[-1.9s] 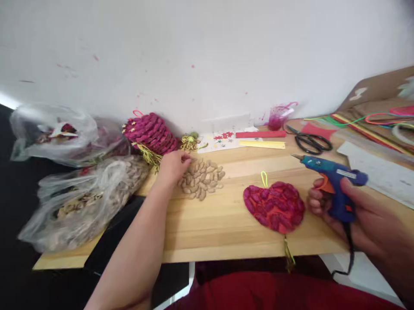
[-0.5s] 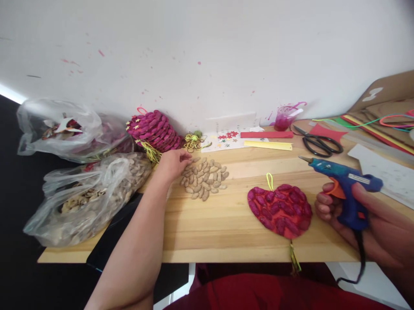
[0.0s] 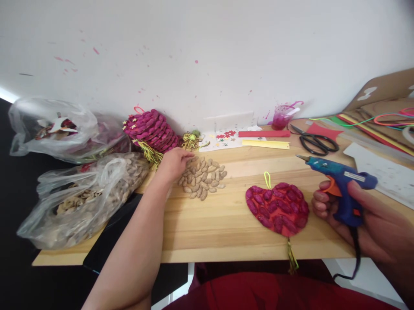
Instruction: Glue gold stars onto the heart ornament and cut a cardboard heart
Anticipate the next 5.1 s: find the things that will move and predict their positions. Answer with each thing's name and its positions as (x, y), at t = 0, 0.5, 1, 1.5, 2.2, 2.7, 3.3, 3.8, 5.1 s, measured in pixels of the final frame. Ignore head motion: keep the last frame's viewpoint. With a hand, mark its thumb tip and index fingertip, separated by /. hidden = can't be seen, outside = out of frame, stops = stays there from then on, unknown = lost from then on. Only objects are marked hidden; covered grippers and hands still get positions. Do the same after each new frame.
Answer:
left hand: (187, 158)/(194, 156) (190, 159)/(197, 158) (195, 158)/(204, 158) (179, 156)/(188, 154) (187, 150)/(185, 152) (186, 147)/(186, 143) (186, 145)/(184, 149) (188, 148)/(189, 147) (226, 130)/(229, 130)
right hand: (337, 192)/(324, 185) (337, 189)/(324, 186) (339, 189)/(325, 187) (338, 190)/(324, 186) (340, 184)/(325, 185) (340, 180)/(327, 188) (338, 181)/(326, 188) (335, 185)/(326, 188) (340, 178)/(327, 194)

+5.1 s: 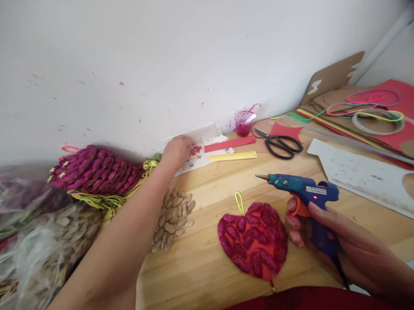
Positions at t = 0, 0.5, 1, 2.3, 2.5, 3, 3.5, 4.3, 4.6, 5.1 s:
left hand: (190, 147)/(194, 145) (175, 154)/(179, 155) (183, 157)/(182, 156) (193, 152)/(196, 151) (194, 151)/(196, 152) (196, 150)/(196, 152) (196, 153)/(197, 152) (197, 153)/(198, 152) (197, 151)/(197, 151) (202, 148)/(197, 148)

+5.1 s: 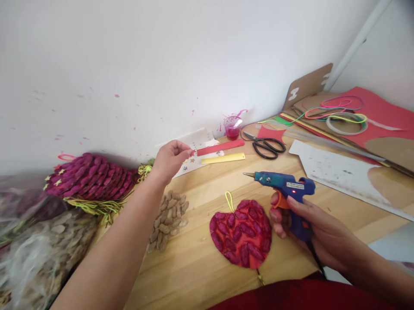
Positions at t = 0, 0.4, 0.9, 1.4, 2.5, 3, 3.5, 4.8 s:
blue hot glue gun: (290, 185) (279, 189) (270, 229) (272, 242) (257, 213) (249, 210) (247, 210) (248, 206)
small red star: (192, 152) (224, 216) (250, 280) (246, 299) hidden hidden hidden hidden
left hand: (194, 151)/(189, 152) (230, 215)/(216, 200) (255, 280)/(240, 258) (244, 299)/(240, 277) (220, 262)/(223, 265) (220, 265)/(225, 267) (220, 265)/(226, 266) (220, 261)/(223, 264)
right hand: (284, 197)/(279, 206) (260, 219)/(257, 200) (252, 284)/(246, 246) (252, 298)/(248, 271) (256, 235)/(286, 253) (250, 231)/(268, 239) (248, 229)/(264, 237) (249, 225)/(270, 231)

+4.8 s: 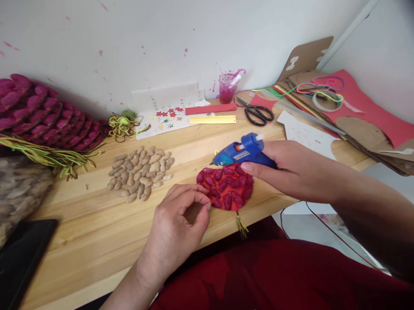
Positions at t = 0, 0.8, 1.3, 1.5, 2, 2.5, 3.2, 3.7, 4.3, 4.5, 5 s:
blue hot glue gun: (242, 152) (272, 147) stops
left hand: (206, 204)/(210, 206) (201, 167)/(197, 172) (205, 169)/(200, 173) (203, 170)/(198, 175) (203, 170)/(198, 176) (196, 169)/(195, 168) (197, 175)/(206, 169) (191, 177)/(207, 169) (193, 178)/(208, 171) (188, 177)/(206, 162) (185, 182)/(209, 169)
right hand: (242, 168)/(259, 175) (271, 152)/(258, 166) (273, 155)/(259, 168) stops

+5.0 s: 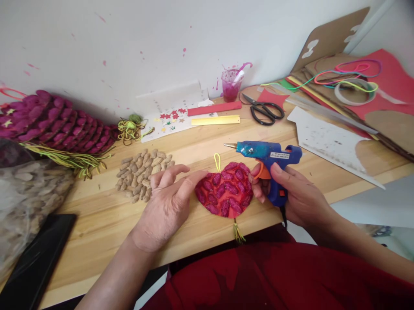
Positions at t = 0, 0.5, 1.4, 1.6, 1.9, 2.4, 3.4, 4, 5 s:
left hand: (182, 187)/(205, 174) (180, 186)/(205, 169) (187, 188)/(206, 163) (173, 171)/(182, 149) (149, 149)/(153, 149) (141, 121)/(149, 119) (151, 127)/(153, 121) (143, 123)/(146, 130) (153, 121)/(155, 119)
right hand: (271, 164)/(259, 176) (271, 164)/(258, 174) (269, 163)/(258, 176) (270, 159)/(259, 173) (271, 155)/(258, 168) (267, 158)/(256, 168) (270, 163)/(257, 174) (267, 159)/(254, 178) (268, 157)/(256, 175)

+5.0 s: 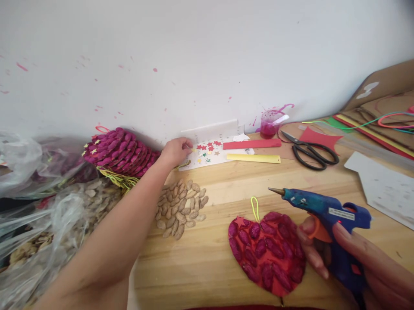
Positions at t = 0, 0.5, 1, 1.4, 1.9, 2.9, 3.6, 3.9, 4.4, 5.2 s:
blue hot glue gun: (329, 212) (329, 211) (329, 211) (329, 197) (339, 186) (318, 183) (269, 160) (267, 161) (260, 164) (266, 165)
small gold star: hidden hidden hidden (199, 156) (231, 184) (232, 180) (255, 200) (253, 198) (248, 202) (251, 207)
left hand: (190, 151)/(191, 148) (192, 152)/(194, 152) (194, 153)/(192, 153) (199, 156)/(196, 156) (188, 151)/(188, 150) (227, 180)/(226, 179) (247, 196)/(238, 195) (246, 196)/(239, 190) (239, 197)/(236, 196) (244, 202)/(241, 197)
right hand: (327, 221)/(308, 237) (328, 222)/(307, 237) (327, 219)/(307, 231) (323, 206)/(312, 226) (325, 191)/(315, 203) (307, 190)/(303, 201) (250, 200)/(253, 176) (251, 197)/(250, 173) (249, 198)/(246, 177) (250, 199)/(248, 178)

